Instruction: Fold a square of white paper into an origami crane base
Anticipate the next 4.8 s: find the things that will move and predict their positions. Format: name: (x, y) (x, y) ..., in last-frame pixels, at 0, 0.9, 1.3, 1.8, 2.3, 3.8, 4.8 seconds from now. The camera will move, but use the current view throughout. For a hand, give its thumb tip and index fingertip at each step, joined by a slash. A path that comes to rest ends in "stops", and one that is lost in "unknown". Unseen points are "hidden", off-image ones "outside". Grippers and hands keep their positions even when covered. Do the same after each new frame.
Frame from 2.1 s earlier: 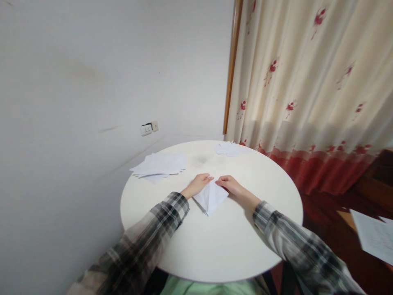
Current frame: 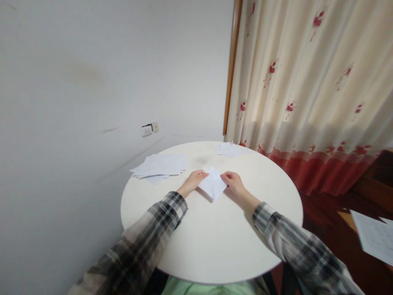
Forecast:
left hand: (210, 174)/(206, 178) (211, 179)/(214, 173) (217, 188)/(216, 178) (217, 188)/(217, 180) (215, 201)/(217, 181) (208, 173)/(211, 171) (218, 189)/(221, 184)
right hand: (222, 176)/(222, 180) (222, 178)/(220, 181) (223, 178)/(220, 172) (219, 185)/(212, 177) (217, 186)/(214, 179) (222, 181)/(215, 179) (223, 181)/(221, 180)

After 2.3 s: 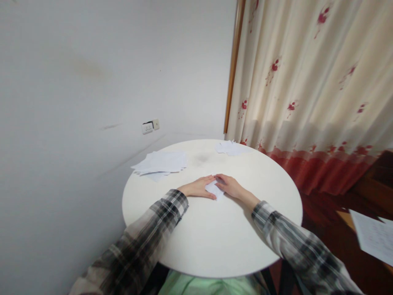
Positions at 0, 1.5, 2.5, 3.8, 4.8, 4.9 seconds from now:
folded white origami paper: (214, 188) (214, 183) (212, 177) (217, 180) (214, 177) (214, 177)
left hand: (215, 199)/(217, 179) (209, 172)/(212, 169) (219, 187)/(222, 182) (216, 185)/(220, 180) stops
right hand: (217, 184)/(214, 177) (223, 180)/(216, 178) (224, 179)/(222, 178) (226, 173)/(227, 173) (221, 177)/(223, 185) (222, 176)/(222, 185)

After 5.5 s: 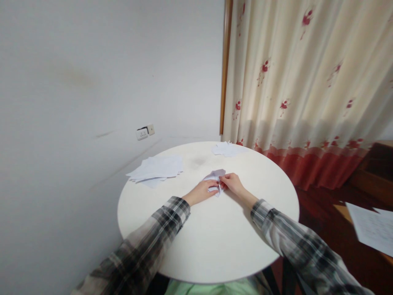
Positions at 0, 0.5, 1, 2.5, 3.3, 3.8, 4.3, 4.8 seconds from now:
left hand: (218, 191)/(221, 188) (217, 191)/(217, 190) (217, 192)/(219, 183) (215, 185)/(215, 185) (214, 191)/(218, 184) (216, 194)/(219, 186) (216, 189)/(218, 178) (219, 193)/(220, 181)

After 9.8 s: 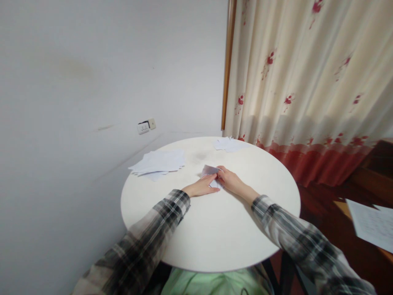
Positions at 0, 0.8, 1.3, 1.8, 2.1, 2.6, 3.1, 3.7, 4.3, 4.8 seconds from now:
left hand: (220, 190)/(220, 176) (220, 191)/(220, 175) (220, 191)/(220, 177) (220, 190)/(219, 181) (220, 190)/(220, 187) (219, 186)/(218, 188) (219, 186)/(218, 187) (219, 178)/(217, 177) stops
right hand: (219, 178)/(216, 177) (219, 178)/(216, 177) (218, 179)/(215, 177) (219, 179)/(217, 177) (219, 179)/(217, 177) (225, 173)/(224, 173) (221, 179)/(224, 176) (219, 181)/(222, 175) stops

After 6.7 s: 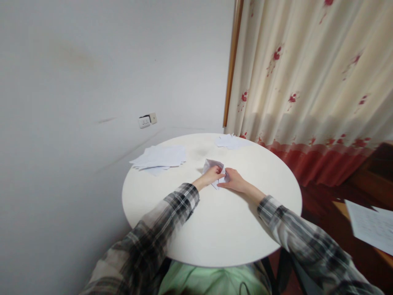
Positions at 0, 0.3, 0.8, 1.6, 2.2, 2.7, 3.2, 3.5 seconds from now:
left hand: (225, 176)/(222, 174) (223, 179)/(223, 176) (223, 175)/(220, 176) (221, 181)/(223, 175) (222, 184)/(224, 183) (221, 186)/(226, 184) stops
right hand: (218, 185)/(222, 174) (217, 185)/(222, 175) (217, 185)/(220, 171) (219, 182)/(222, 170) (226, 175)/(221, 171) stops

